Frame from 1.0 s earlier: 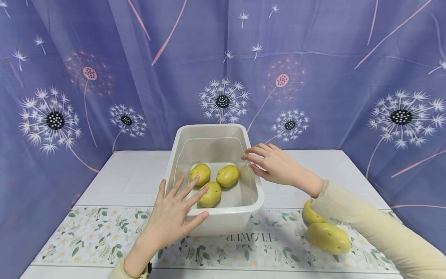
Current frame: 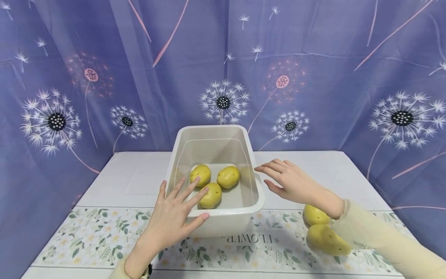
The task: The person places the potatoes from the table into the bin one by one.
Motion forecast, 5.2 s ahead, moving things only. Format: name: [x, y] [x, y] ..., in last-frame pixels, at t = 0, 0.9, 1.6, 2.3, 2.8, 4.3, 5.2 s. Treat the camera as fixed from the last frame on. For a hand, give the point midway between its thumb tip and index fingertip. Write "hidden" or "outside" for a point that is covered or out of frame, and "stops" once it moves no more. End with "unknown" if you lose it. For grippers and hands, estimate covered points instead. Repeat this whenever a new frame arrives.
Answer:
right hand: [263, 176] [273, 186] [281, 192] [292, 199] [299, 206] [311, 232] [315, 241]

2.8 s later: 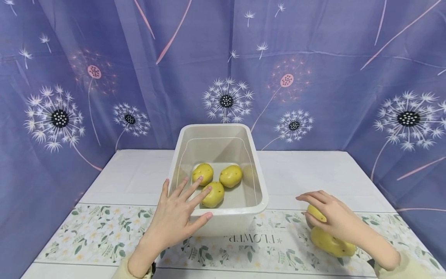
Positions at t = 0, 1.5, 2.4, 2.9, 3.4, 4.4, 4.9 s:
right hand: [303, 206] [314, 233] [319, 242] [322, 243] [317, 243] [323, 242] [322, 238]

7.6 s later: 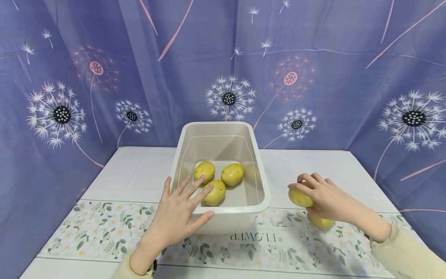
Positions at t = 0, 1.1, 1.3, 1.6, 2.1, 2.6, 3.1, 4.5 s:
yellow potato: [306, 197] [296, 178] [294, 173] [292, 171] [285, 163] [279, 157] [273, 151] [253, 140]
right hand: [302, 197] [291, 181] [289, 177] [287, 174] [281, 167] [274, 161] [269, 154] [250, 145]

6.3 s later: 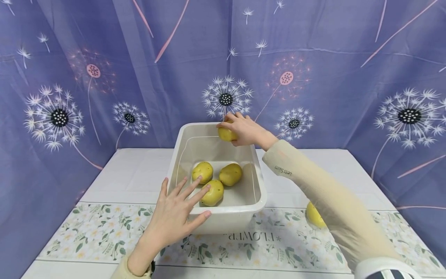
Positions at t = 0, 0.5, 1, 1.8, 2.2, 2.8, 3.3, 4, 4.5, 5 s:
yellow potato: [229, 133] [226, 132] [227, 132] [228, 161] stops
right hand: [227, 135] [224, 135] [225, 135] [227, 134] [230, 134] [237, 137] [240, 138] [247, 139] [251, 141] [257, 147]

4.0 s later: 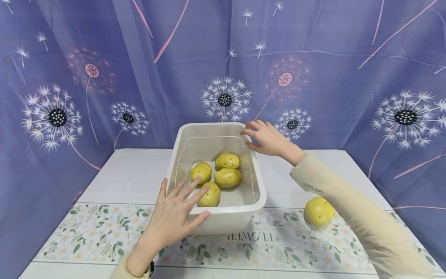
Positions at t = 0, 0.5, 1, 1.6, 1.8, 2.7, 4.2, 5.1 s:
right hand: [246, 139] [250, 142] [256, 148] [265, 156] [268, 160] [284, 174] [304, 198] [314, 208]

